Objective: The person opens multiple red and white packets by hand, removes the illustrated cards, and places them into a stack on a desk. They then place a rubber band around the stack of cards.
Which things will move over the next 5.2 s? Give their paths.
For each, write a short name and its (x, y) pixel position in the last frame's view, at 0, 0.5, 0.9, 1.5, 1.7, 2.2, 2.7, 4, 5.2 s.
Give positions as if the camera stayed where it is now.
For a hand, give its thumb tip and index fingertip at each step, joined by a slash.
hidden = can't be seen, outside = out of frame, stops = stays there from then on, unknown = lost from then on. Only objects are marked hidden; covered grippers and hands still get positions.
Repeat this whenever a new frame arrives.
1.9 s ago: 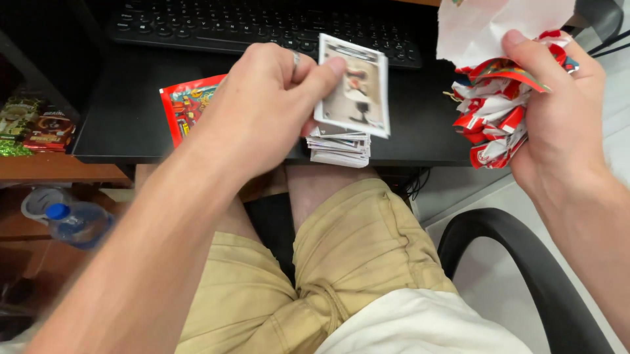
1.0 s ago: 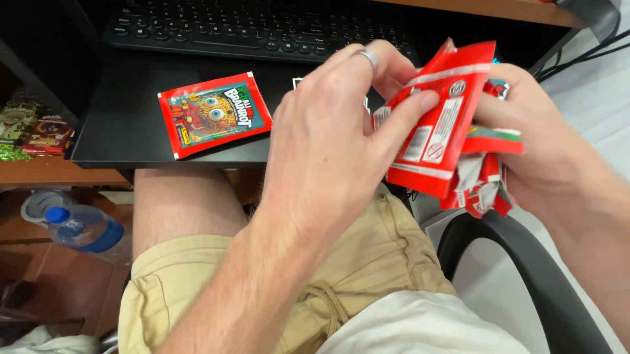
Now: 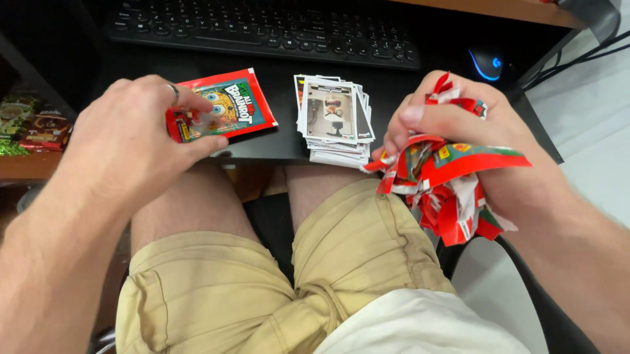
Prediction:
bunch of torn red and white wrappers: (448, 167) (419, 203) (402, 223) (399, 221) (404, 214) (369, 213) (394, 259) (452, 154) (408, 178)
red illustrated card packet: (220, 107) (225, 105) (223, 101) (182, 76) (202, 99) (298, 204) (266, 207) (320, 156) (300, 107)
few cards with teal banana picture on top: hidden hidden hidden hidden hidden hidden hidden (307, 158) (306, 130)
left hand: (219, 144)/(209, 117) (221, 135)/(214, 130) (207, 125)/(207, 118) (167, 73)/(158, 67) (181, 79)/(182, 75) (321, 182)/(313, 217) (251, 125)/(245, 137) (278, 158)/(241, 239) (285, 138)/(248, 210)
right hand: (405, 116)/(421, 134) (361, 167)/(382, 180) (344, 194)/(363, 199) (345, 191)/(345, 148) (374, 176)/(333, 117) (329, 192)/(333, 194) (340, 218)/(318, 220) (427, 83)/(445, 95) (364, 138)/(374, 147)

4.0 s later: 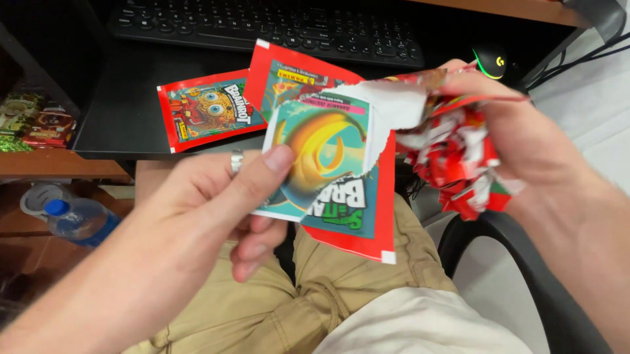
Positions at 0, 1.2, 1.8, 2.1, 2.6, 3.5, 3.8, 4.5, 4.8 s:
bunch of torn red and white wrappers: (458, 152) (413, 177) (492, 117) (484, 126) (509, 135) (405, 223) (392, 239) (394, 217) (392, 210)
red illustrated card packet: (330, 152) (310, 102) (482, 41) (450, 54) hidden hidden hidden hidden hidden
few cards with teal banana picture on top: (315, 155) (313, 127) (337, 84) (337, 108) stops
left hand: (285, 155)/(248, 236) (292, 136)/(254, 207) (329, 83)/(299, 132) (348, 84)/(306, 101) (389, 125)/(409, 128) (207, 146)/(199, 133) (205, 140)/(202, 135) (206, 134)/(203, 118) (204, 117)/(189, 114)
right hand: (434, 81)/(452, 94) (370, 136)/(379, 145) (474, 49)/(472, 64) (442, 98)/(447, 91) (476, 90)/(480, 98) (365, 216)/(381, 209) (360, 238)/(332, 185) (346, 187)/(383, 205) (348, 184)/(382, 200)

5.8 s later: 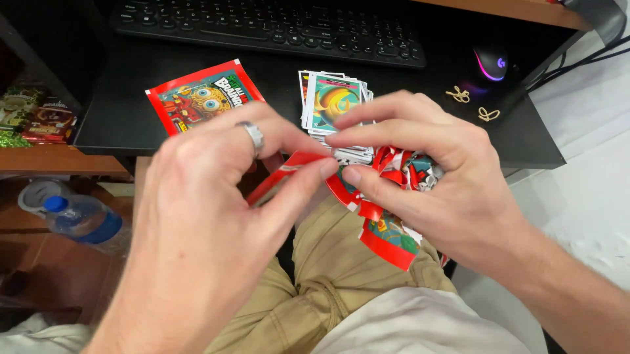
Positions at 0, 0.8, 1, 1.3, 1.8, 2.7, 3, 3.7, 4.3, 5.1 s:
bunch of torn red and white wrappers: (392, 197) (358, 226) (355, 248) (431, 244) (386, 251) (477, 107) (469, 124) (459, 139) (385, 234) (354, 247)
red illustrated card packet: (293, 175) (297, 226) (234, 218) (295, 227) (328, 210) (465, 28) (451, 49) hidden hidden hidden
red illustrated card packet: (206, 98) (206, 98) (206, 98) (206, 98) (206, 98) (206, 98) (206, 98) (217, 92) (208, 104) (256, 230)
left hand: (327, 160)/(317, 169) (291, 164)/(283, 189) (232, 159)/(231, 176) (287, 135)/(276, 148) (354, 178)/(290, 249) (322, 75)/(270, 133) (327, 90)/(285, 103) (233, 120)/(213, 96) (201, 119)/(183, 114) (268, 166)/(268, 195)
right hand: (347, 170)/(333, 142) (313, 194)/(322, 203) (302, 230)/(306, 236) (351, 192)/(320, 201) (339, 225)/(344, 233) (489, 42)/(492, 44) (450, 73)/(461, 63) (445, 103)/(429, 106) (340, 212)/(370, 220) (301, 197)/(313, 210)

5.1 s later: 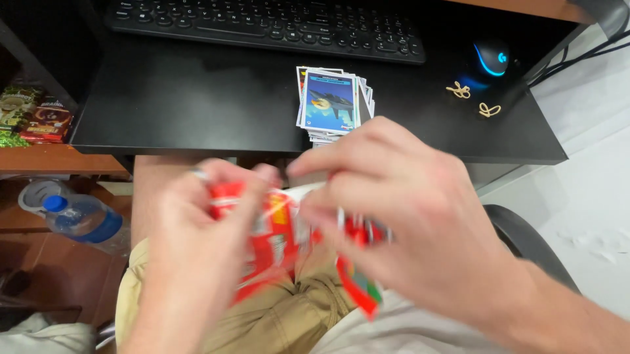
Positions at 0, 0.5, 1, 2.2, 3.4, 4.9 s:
bunch of torn red and white wrappers: (359, 251) (378, 287) (392, 208) (477, 107) (438, 193) (186, 63)
red illustrated card packet: (261, 236) (291, 241) (290, 111) hidden hidden hidden
few cards with brown character picture on top: hidden hidden (287, 165) (332, 96) stops
left hand: (271, 168)/(271, 197) (289, 166)/(279, 154) (244, 133)/(239, 247) (320, 93)/(285, 116) (449, 261)/(446, 158) (219, 64)/(145, 28)
right hand: (306, 200)/(318, 214) (309, 251)/(319, 253) (353, 153)/(369, 170) (480, 70)/(463, 44) (461, 40)/(344, 123) (318, 166)/(306, 55)

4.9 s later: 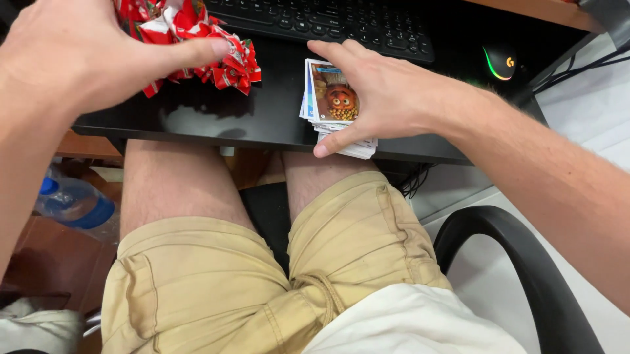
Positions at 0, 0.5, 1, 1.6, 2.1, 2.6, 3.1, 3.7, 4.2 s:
bunch of torn red and white wrappers: (187, 41) (196, 43) (183, 28) stops
thick stack of illustrated cards: (338, 106) (334, 103) (337, 117) (326, 165) (385, 55) (386, 81) (393, 72) (380, 74) (391, 66)
left hand: (223, 48)/(145, 4) outside outside/(69, 1) (354, 190)/(358, 173) (373, 107)/(353, 55) (370, 130)/(334, 34) (366, 134)/(342, 39) (354, 131)/(329, 42) (372, 120)/(329, 43)
right hand: (321, 161)/(313, 44) (320, 164)/(314, 53) (331, 175)/(312, 72) (315, 235)/(288, 110) (373, 96)/(377, 57) (372, 120)/(376, 88) (382, 118)/(382, 74) (391, 93)/outside (388, 99)/(394, 52)

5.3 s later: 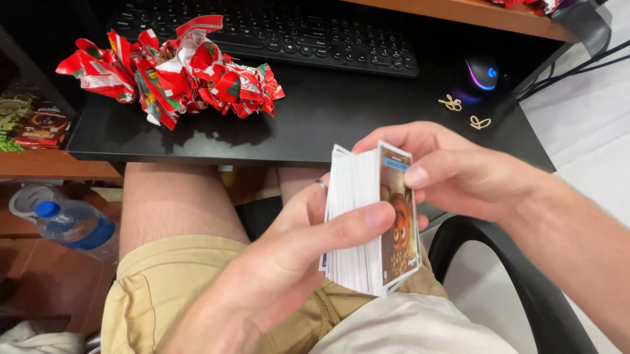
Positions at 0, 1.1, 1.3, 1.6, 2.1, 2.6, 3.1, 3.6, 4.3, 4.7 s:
thick stack of illustrated cards: (372, 218) (333, 209) (324, 203) (324, 207) (327, 218) (316, 230) (304, 233) (303, 236) (289, 233) (274, 242)
tan rubber band: (479, 123) (479, 123) (479, 123) (479, 123) (479, 123) (479, 123) (464, 130) (315, 189) (310, 193) (325, 221)
left hand: (387, 212)/(419, 192) (367, 187)/(363, 182) (362, 179)/(354, 185) (367, 185)/(357, 197) (358, 195)/(358, 195) (326, 197)/(342, 176) (292, 196)/(323, 180) (301, 202)/(332, 183) (276, 197)/(307, 183) (256, 205)/(296, 185)
right hand: (406, 182)/(357, 165) (300, 283)/(316, 111) (307, 272)/(304, 124) (305, 275)/(291, 135) (302, 297)/(285, 179) (384, 168)/(373, 122) (460, 128)/(459, 126) (325, 199)/(322, 198) (324, 205)/(324, 207) (323, 214)/(346, 227)

